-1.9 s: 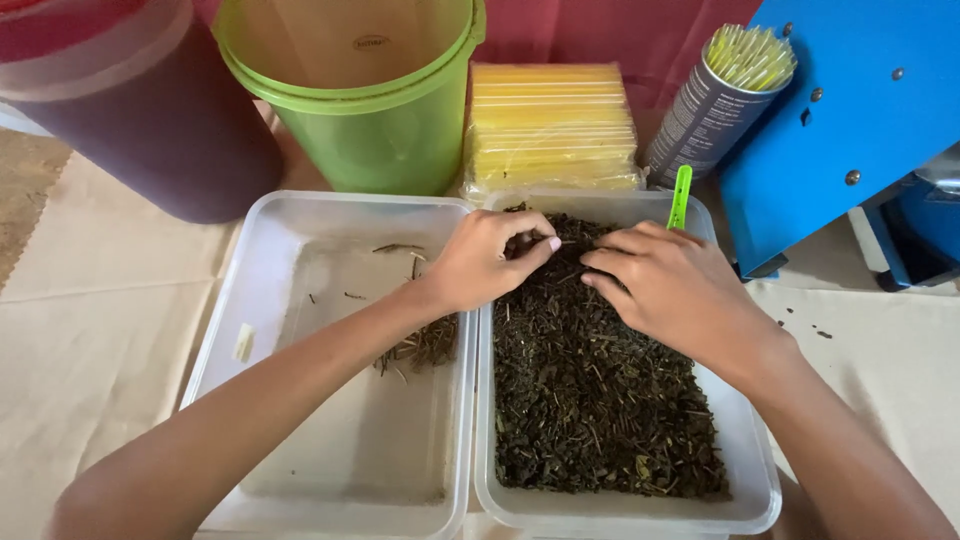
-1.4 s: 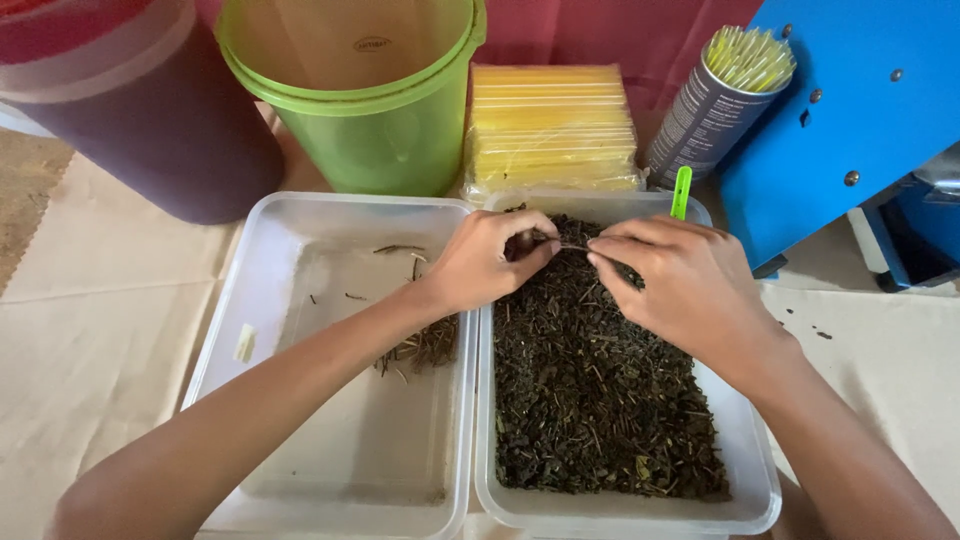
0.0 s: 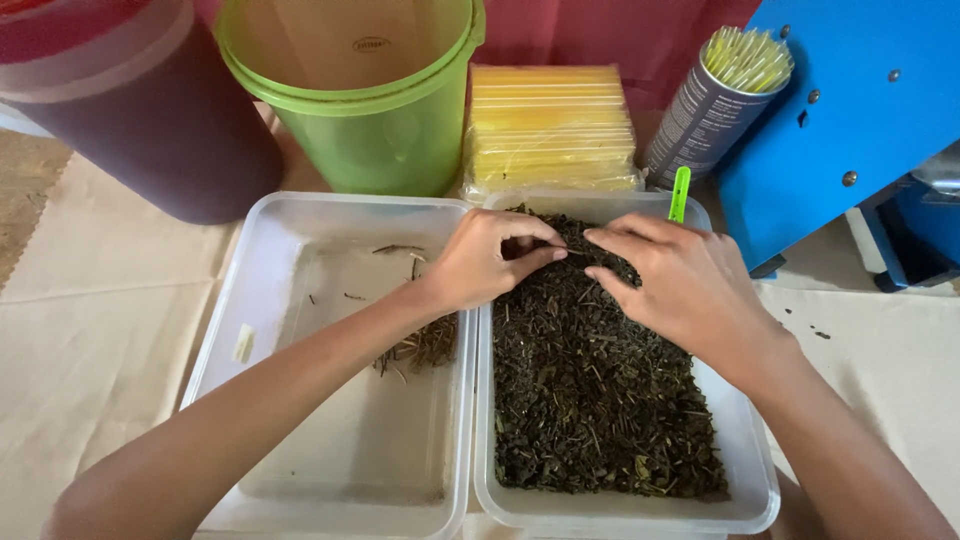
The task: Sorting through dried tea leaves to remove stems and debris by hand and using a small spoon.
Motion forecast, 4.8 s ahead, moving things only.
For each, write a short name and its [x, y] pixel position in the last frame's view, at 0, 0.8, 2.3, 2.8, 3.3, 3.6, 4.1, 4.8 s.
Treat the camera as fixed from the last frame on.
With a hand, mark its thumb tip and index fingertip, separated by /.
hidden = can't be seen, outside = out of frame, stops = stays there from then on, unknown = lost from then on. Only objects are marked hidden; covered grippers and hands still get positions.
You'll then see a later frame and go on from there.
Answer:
small bunch of brown tea stems: [569, 251] [529, 222] [457, 303] [405, 314] hidden hidden hidden hidden
left hand: [561, 251]/[568, 246] [549, 224]/[549, 229] [454, 315]/[455, 306] [412, 319]/[419, 308] [511, 334]/[501, 307] [543, 280]/[546, 285] [584, 250]/[600, 233] [562, 241]/[584, 229]
right hand: [597, 265]/[597, 246] [607, 263]/[602, 251] [480, 301]/[482, 304] [452, 303]/[447, 288] [574, 275]/[578, 270] [604, 320]/[599, 282] [622, 272]/[610, 266] [596, 253]/[592, 247]

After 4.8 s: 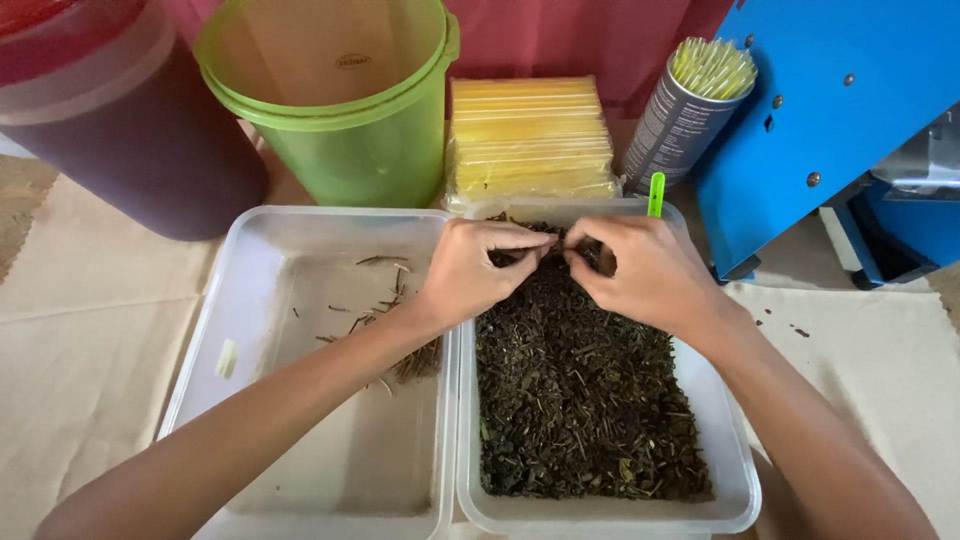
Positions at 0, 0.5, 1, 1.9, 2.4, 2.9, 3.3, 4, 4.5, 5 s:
small green plastic spoon: [655, 207] [655, 207] [655, 207] [655, 207] [652, 236] [633, 221] [627, 217] [613, 224] [624, 230] [653, 340]
small bunch of brown tea stems: [555, 243] [556, 239] [555, 243] [552, 245] [551, 250] [544, 243] [549, 251] [536, 228] [534, 226] [543, 245]
left hand: [536, 247]/[557, 234] [538, 240]/[554, 228] [542, 244]/[553, 234] [539, 244]/[550, 239] [538, 248]/[545, 245] [534, 241]/[541, 234] [536, 254]/[545, 252] [526, 230]/[530, 225] [531, 225]/[517, 239] [545, 244]/[530, 257]
right hand: [570, 257]/[567, 252] [566, 247]/[560, 243] [567, 250]/[559, 245] [566, 252]/[551, 236] [632, 228]/[665, 219] [629, 214]/[641, 204] [629, 200]/[633, 200] [611, 222]/[607, 227] [628, 241]/[625, 222] [626, 326]/[632, 340]

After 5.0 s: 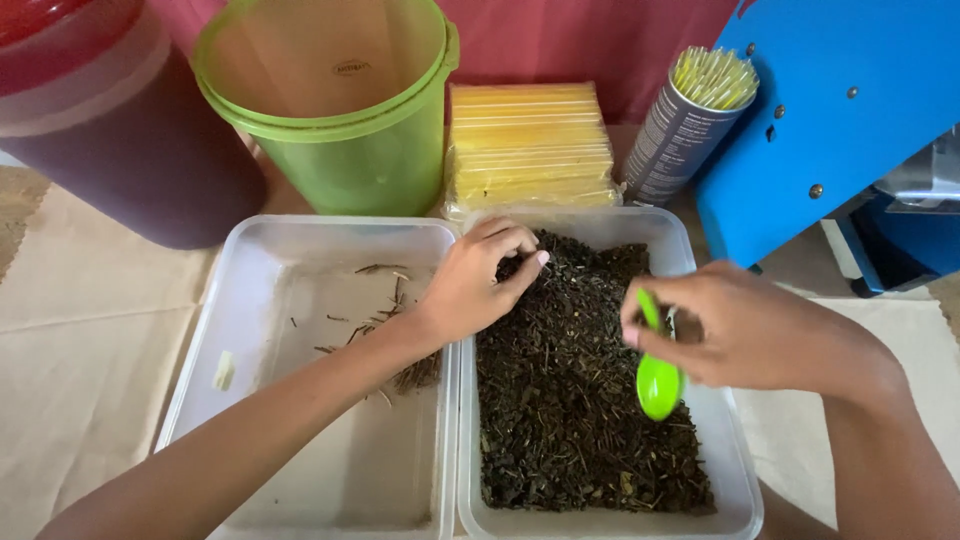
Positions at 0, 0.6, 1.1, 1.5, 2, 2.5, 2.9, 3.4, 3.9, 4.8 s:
small green plastic spoon: [655, 357] [629, 422] [602, 403] [580, 401] [609, 357] [622, 293] [663, 270] [666, 281] [625, 247] [590, 250]
small bunch of brown tea stems: [543, 256] [542, 261] [544, 262] [544, 262] [542, 249] [543, 251] [546, 259] [542, 266] [528, 251] [503, 222]
left hand: [545, 256]/[530, 269] [545, 263]/[530, 272] [547, 263]/[534, 272] [548, 263]/[535, 273] [539, 249]/[533, 255] [537, 251]/[536, 252] [543, 260]/[545, 260] [535, 272]/[536, 273] [514, 262]/[547, 239] [498, 225]/[521, 204]
right hand: [627, 341]/[633, 354] [631, 443]/[618, 443] [611, 426]/[598, 389] [596, 416]/[624, 410] [624, 369]/[663, 383] [660, 290]/[686, 339] [683, 275]/[702, 295] [679, 279]/[681, 277] [620, 249]/[627, 215] [524, 270]/[523, 239]

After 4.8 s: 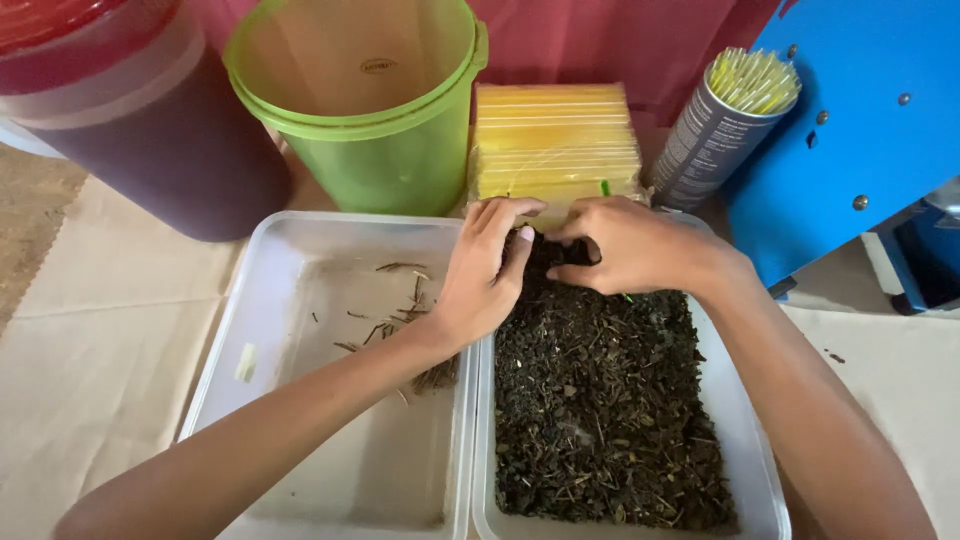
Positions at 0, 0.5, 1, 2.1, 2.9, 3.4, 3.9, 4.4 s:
small green plastic spoon: [607, 195] [607, 195] [607, 195] [607, 195] [607, 195] [607, 195] [607, 195] [634, 241]
small bunch of brown tea stems: [528, 226] [545, 237] [551, 245] [554, 245] [560, 239] [558, 238] [564, 245] [569, 246]
left hand: [523, 229]/[547, 209] [542, 241]/[549, 221] [545, 249]/[551, 243] [564, 257]/[546, 255] [544, 248]/[561, 239] [548, 248]/[560, 239] [552, 257]/[563, 244] [555, 258]/[568, 250]
right hand: [547, 276]/[547, 244] [562, 247]/[549, 233] [569, 246]/[556, 223] [562, 252]/[549, 227] [567, 256]/[555, 231] [613, 242]/[622, 234] [594, 244]/[615, 245] [604, 235]/[621, 231]

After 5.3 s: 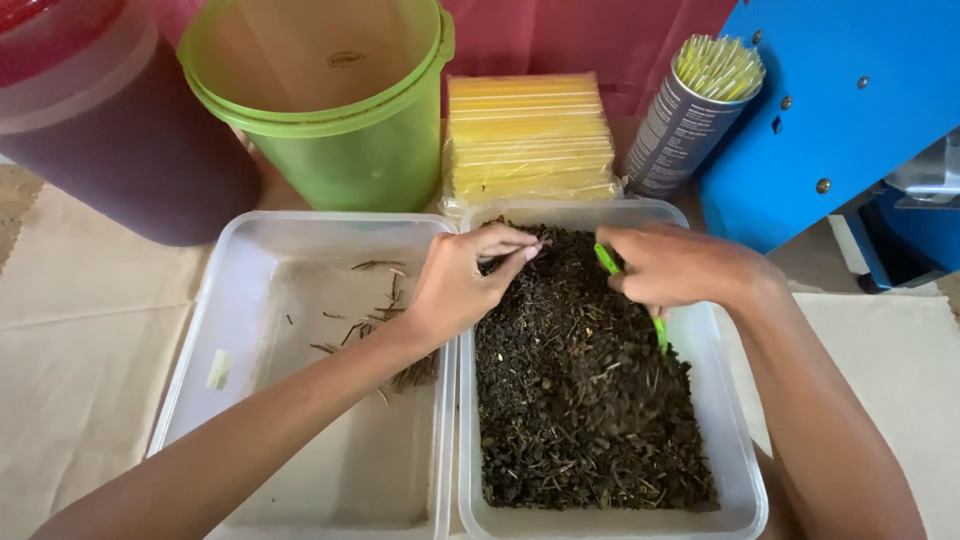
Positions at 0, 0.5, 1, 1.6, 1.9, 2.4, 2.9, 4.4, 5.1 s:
small green plastic spoon: [621, 278] [609, 273] [649, 281] [615, 341] [602, 299] [604, 254] [635, 256] [630, 314] [630, 314]
small bunch of brown tea stems: [542, 243] [543, 248] [542, 245] [542, 246] [541, 248] [538, 247] [539, 243] [461, 274] [415, 290]
left hand: [523, 251]/[537, 244] [528, 247]/[541, 241] [534, 247]/[537, 241] [530, 247]/[537, 241] [529, 248]/[536, 243] [529, 249]/[534, 243] [529, 246]/[534, 242] [461, 283]/[455, 280] [410, 299]/[418, 294]
right hand: [629, 280]/[595, 221] [594, 245]/[588, 200] [646, 240]/[655, 223] [601, 328]/[602, 319] [585, 274]/[584, 233] [591, 215]/[598, 178] [621, 222]/[607, 191] [475, 278]/[473, 277] [425, 291]/[430, 274]

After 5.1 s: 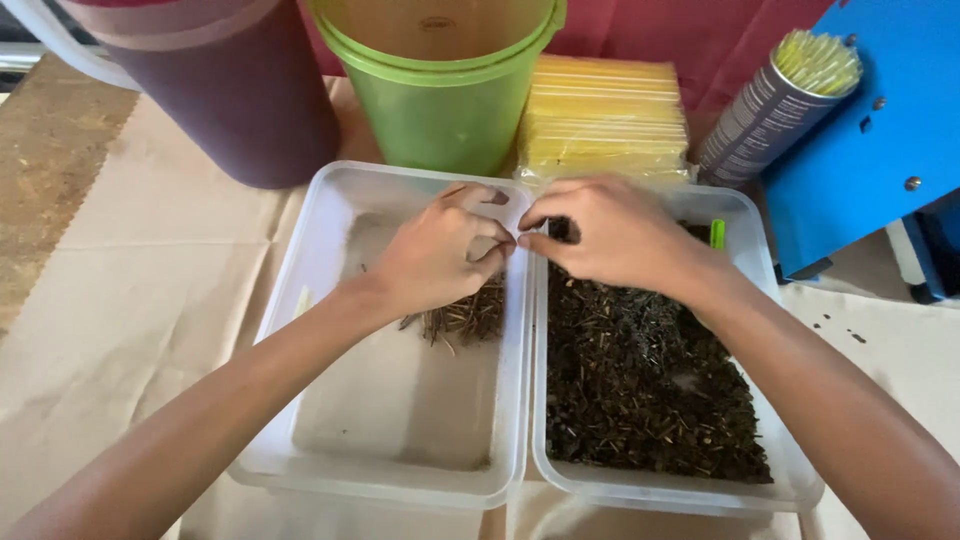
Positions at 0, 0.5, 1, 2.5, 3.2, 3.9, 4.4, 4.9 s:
thin brown tea stems: hidden hidden hidden [635, 223] [594, 191] [629, 209] stops
left hand: [502, 251]/[506, 249] [604, 267]/[603, 265] [624, 225]/[627, 220] [628, 222]/[634, 219] [601, 195]/[607, 206] [621, 213]/[624, 214] [618, 220]/[621, 213] [619, 221]/[623, 215]
right hand: [525, 242]/[523, 230] [668, 238]/[681, 234] [681, 241]/[666, 231] [648, 223]/[642, 216] [644, 220]/[639, 210] [647, 227]/[639, 215] [663, 203]/[654, 181] [649, 221]/[638, 211]

